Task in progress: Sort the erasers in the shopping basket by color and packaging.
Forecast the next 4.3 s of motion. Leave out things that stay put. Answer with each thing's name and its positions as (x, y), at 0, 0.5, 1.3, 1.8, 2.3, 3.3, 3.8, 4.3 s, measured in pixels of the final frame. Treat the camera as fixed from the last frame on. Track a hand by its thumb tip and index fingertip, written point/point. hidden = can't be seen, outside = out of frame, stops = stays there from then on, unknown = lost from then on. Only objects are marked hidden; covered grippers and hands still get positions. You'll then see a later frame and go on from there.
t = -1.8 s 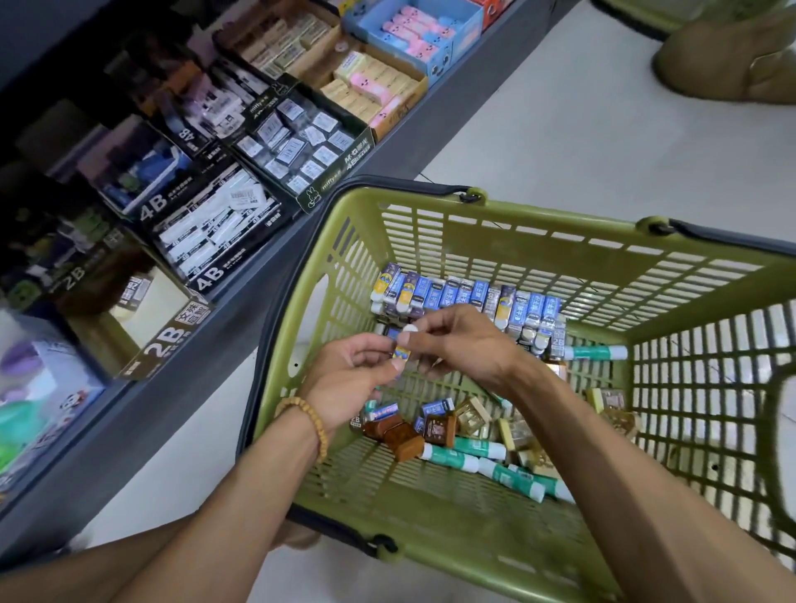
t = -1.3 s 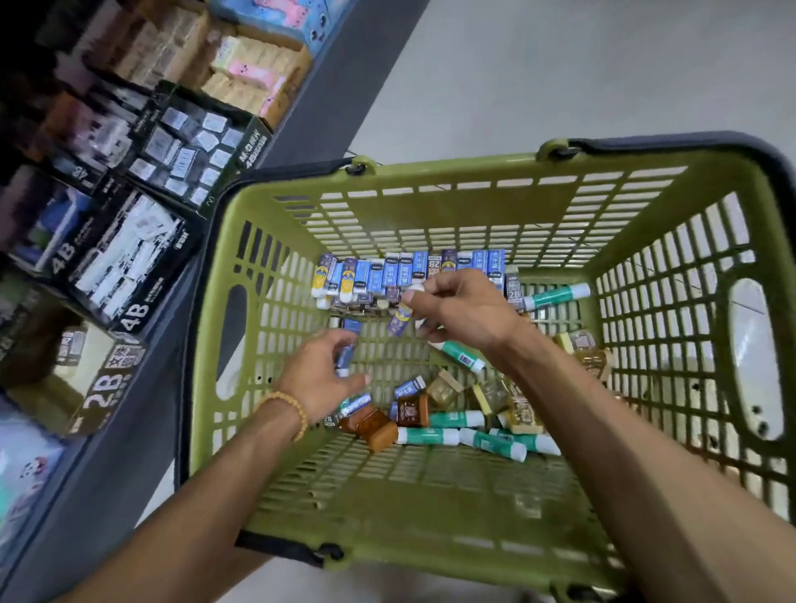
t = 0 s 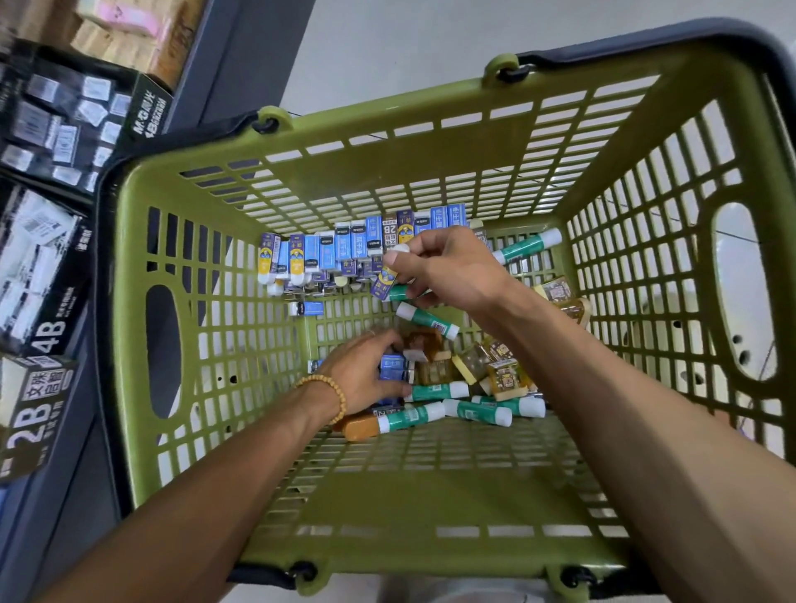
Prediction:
purple and yellow eraser: (387, 276) (390, 277) (393, 279) (400, 269) (403, 266) (281, 265) stops
bunch of blue and brown erasers: (392, 369) (392, 386) (393, 391) (408, 367) (412, 358) (261, 387) (276, 372) (264, 386)
blue sleeved eraser: hidden hidden hidden hidden hidden hidden (298, 352) (294, 254)
left hand: (412, 388)/(402, 347) (386, 408)/(398, 376) (394, 419)/(412, 389) (425, 404)/(414, 349) (426, 381)/(420, 362) (293, 392)/(281, 367) (312, 371)/(298, 347) (293, 370)/(274, 370)
right hand: (385, 256)/(397, 270) (388, 255)/(406, 271) (394, 253)/(406, 270) (401, 247)/(413, 266) (408, 242)/(416, 263) (276, 252)/(305, 267) (283, 343)/(303, 353) (291, 238)/(294, 260)

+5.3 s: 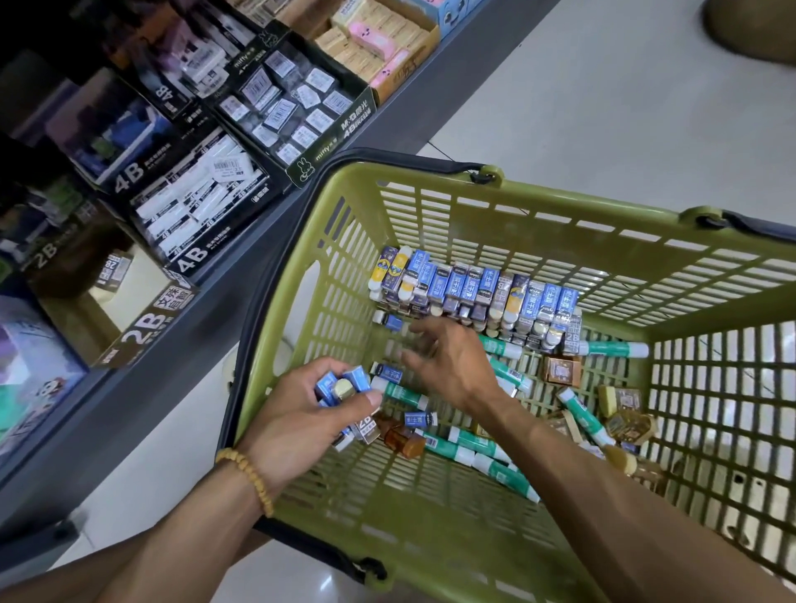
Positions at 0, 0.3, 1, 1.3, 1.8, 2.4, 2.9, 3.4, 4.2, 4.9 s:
bunch of blue and brown erasers: (346, 393) (346, 396) (346, 392) (344, 392) (346, 389) (355, 362) (361, 344) (371, 344) (393, 345) (399, 326)
blue sleeved eraser: (389, 321) (389, 321) (391, 323) (389, 334) (388, 369) (455, 296) (437, 280) stops
blue sleeved eraser: hidden hidden hidden hidden hidden hidden hidden (389, 344) (461, 274) (458, 278)
brown 2B eraser: hidden hidden hidden hidden hidden hidden hidden hidden (416, 341) (481, 298)
left hand: (381, 393)/(368, 383) (381, 395)/(367, 383) (384, 392)/(370, 378) (381, 391)/(368, 377) (382, 390)/(370, 376) (391, 355)/(375, 348) (394, 341)/(378, 334) (398, 334)/(392, 327) (412, 329)/(413, 320) (422, 348)/(417, 308)
right hand: (401, 345)/(409, 322) (382, 343)/(396, 310) (393, 339)/(404, 320) (392, 345)/(392, 351) (384, 374)/(394, 360) (442, 302)/(461, 330) (445, 264)/(444, 306) (444, 263)/(445, 293) (455, 278)/(457, 303) (496, 303)/(498, 313)

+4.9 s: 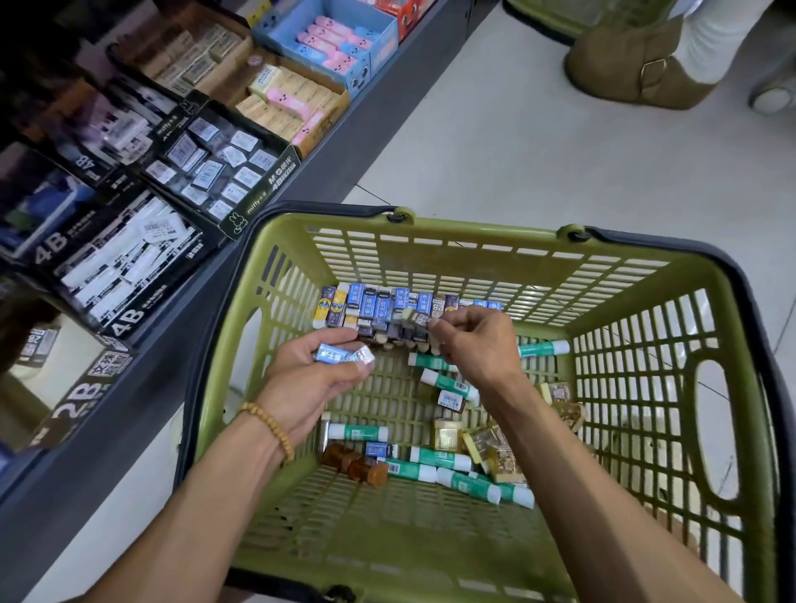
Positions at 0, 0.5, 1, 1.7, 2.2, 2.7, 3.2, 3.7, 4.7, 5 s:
bunch of blue and brown erasers: (345, 356) (333, 347) (328, 347) (302, 385) (302, 380) (321, 364) (340, 367) (372, 363) hidden hidden
brown 2B eraser: (323, 433) (323, 433) (323, 433) (323, 433) (330, 442) (414, 380) (423, 313) stops
blue sleeved eraser: hidden (350, 337) (346, 336) (318, 376) (318, 372) (338, 353) (356, 358) (443, 319) (494, 359) (499, 358)
left hand: (368, 374)/(360, 337) (357, 355)/(347, 336) (353, 357)/(343, 340) (323, 397)/(317, 368) (323, 390)/(317, 366) (342, 376)/(335, 352) (358, 380)/(349, 361) (389, 368)/(398, 360) (399, 452)/(422, 429) (383, 444)/(407, 442)
right hand: (431, 321)/(434, 331) (410, 297)/(421, 326) (409, 298)/(415, 328) (336, 432)/(327, 408) (340, 439)/(348, 428) (419, 365)/(428, 363) (429, 296)/(427, 298) (450, 307)/(450, 330) (495, 363)/(499, 380) (502, 360)/(504, 375)

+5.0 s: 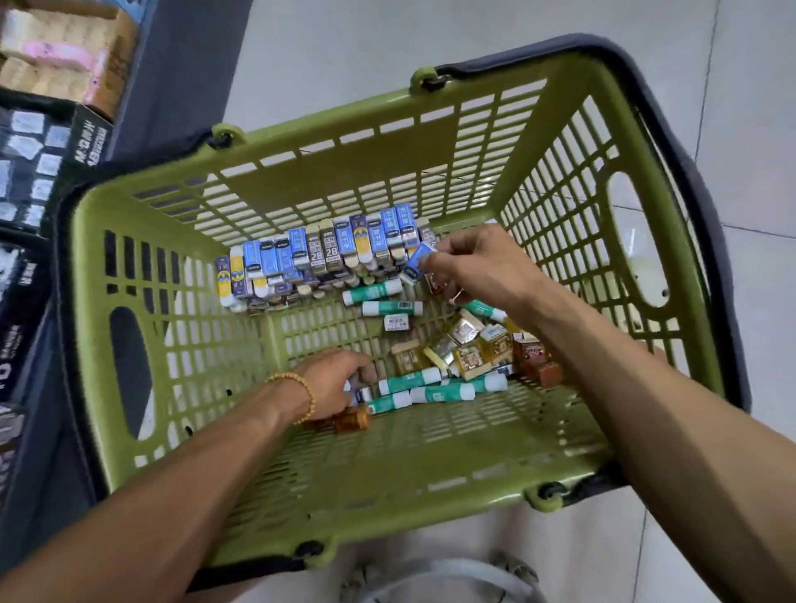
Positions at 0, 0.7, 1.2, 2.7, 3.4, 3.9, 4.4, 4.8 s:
blue sleeved eraser: (418, 261) (441, 248) (476, 216) (475, 223) (473, 230) (420, 231) (361, 230) (360, 234)
purple and yellow eraser: hidden hidden hidden hidden (489, 366) (400, 325) (351, 304) (392, 261)
brown 2B eraser: hidden hidden hidden hidden hidden (394, 370) (349, 351) (380, 332)
blue sleeved eraser: hidden hidden hidden (485, 366) (466, 363) (373, 327) (324, 313) (344, 297)
left hand: (350, 391)/(373, 379) (347, 385)/(373, 378) (491, 340)/(504, 326) (498, 382)/(498, 361) (487, 379)/(485, 362) (405, 331)/(401, 336) (361, 306)/(337, 287) (375, 296)/(354, 284)
right hand: (422, 261)/(430, 276) (448, 247)/(448, 264) (481, 223)/(477, 232) (485, 224)/(481, 238) (481, 230)/(482, 241) (420, 227)/(419, 238) (358, 219)/(373, 245) (398, 245)/(397, 265)

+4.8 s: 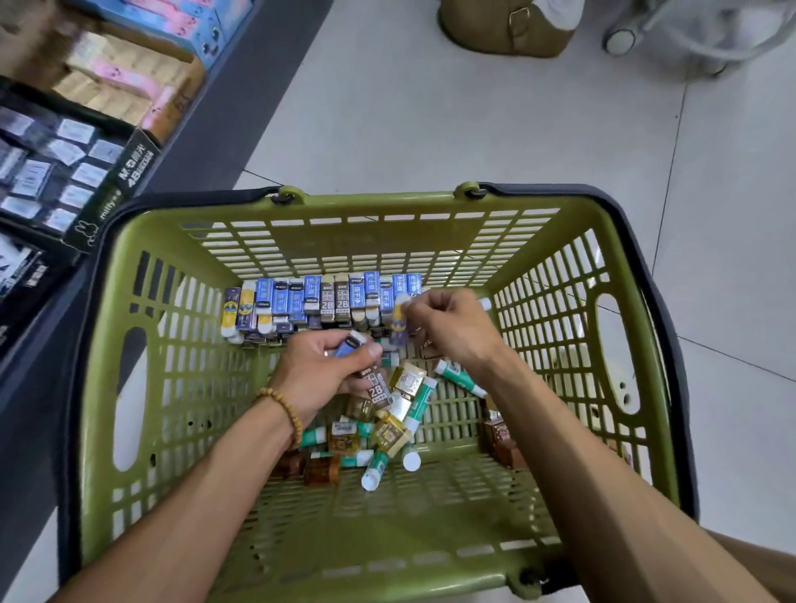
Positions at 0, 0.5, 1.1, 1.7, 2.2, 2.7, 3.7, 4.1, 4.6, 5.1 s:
purple and yellow eraser: (399, 321) (386, 294) stops
brown 2B eraser: (376, 385) (363, 353) (413, 303) (400, 293) stops
blue sleeved eraser: (348, 347) (317, 342) (349, 355) (369, 332) (664, 278) (692, 298) (665, 312) (695, 313) (708, 243) (470, 263)
purple and yellow eraser: hidden hidden hidden hidden hidden hidden hidden hidden (466, 378) (357, 326)
left hand: (383, 352)/(356, 334) (352, 346)/(330, 330) (359, 315)/(369, 325) (358, 308)/(358, 311) (494, 385)/(494, 369) (485, 428)/(498, 401) (463, 405)/(521, 398) (478, 403)/(506, 394) (448, 383)/(455, 359) (339, 316)/(354, 307)
right hand: (407, 307)/(403, 326) (403, 279)/(394, 292) (422, 305)/(426, 310) (393, 299)/(392, 322) (668, 289)/(666, 309) (693, 314)/(686, 319) (671, 325)/(656, 327) (701, 327)/(686, 329) (707, 262)/(697, 272) (475, 274)/(467, 292)

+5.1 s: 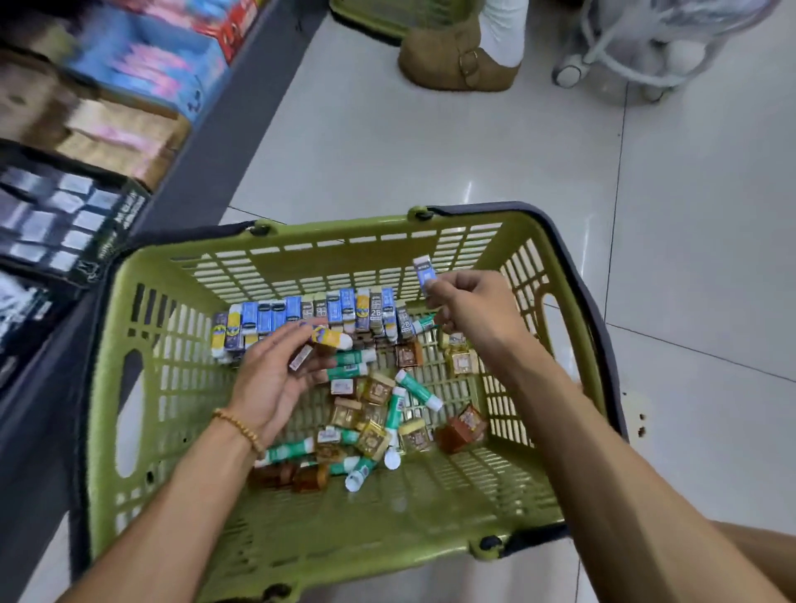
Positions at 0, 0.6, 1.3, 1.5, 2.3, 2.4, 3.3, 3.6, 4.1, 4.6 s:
blue sleeved eraser: (427, 275) (385, 301) stops
purple and yellow eraser: (330, 337) (337, 340) (352, 343) (355, 340) (417, 309) (409, 304) (400, 313) stops
purple and yellow eraser: (301, 358) (307, 363) hidden hidden (366, 361) (362, 364) (379, 352) (413, 317) (399, 303) (399, 307)
green and white glue stick: (425, 323) (428, 329) (431, 336) (429, 363) (420, 345) stops
amber block eraser: (328, 444) (328, 444) (328, 444) (328, 444) hidden hidden hidden hidden (345, 400) (339, 411)
left hand: (313, 329)/(327, 322) (320, 334)/(325, 323) (338, 335)/(343, 324) (342, 333)/(345, 324) (364, 356)/(368, 342) (362, 359)/(361, 346) (377, 350)/(369, 336) (370, 373)/(370, 361) (354, 427)/(350, 382) (349, 426)/(339, 410)
right hand: (431, 284)/(427, 301) (383, 297)/(394, 323) (428, 341)/(430, 329) (428, 371)/(423, 358) (423, 320)/(426, 328) (412, 313)/(413, 321) (390, 358)/(392, 360) (417, 329)/(419, 340) (395, 306)/(408, 323) (381, 391)/(375, 383)

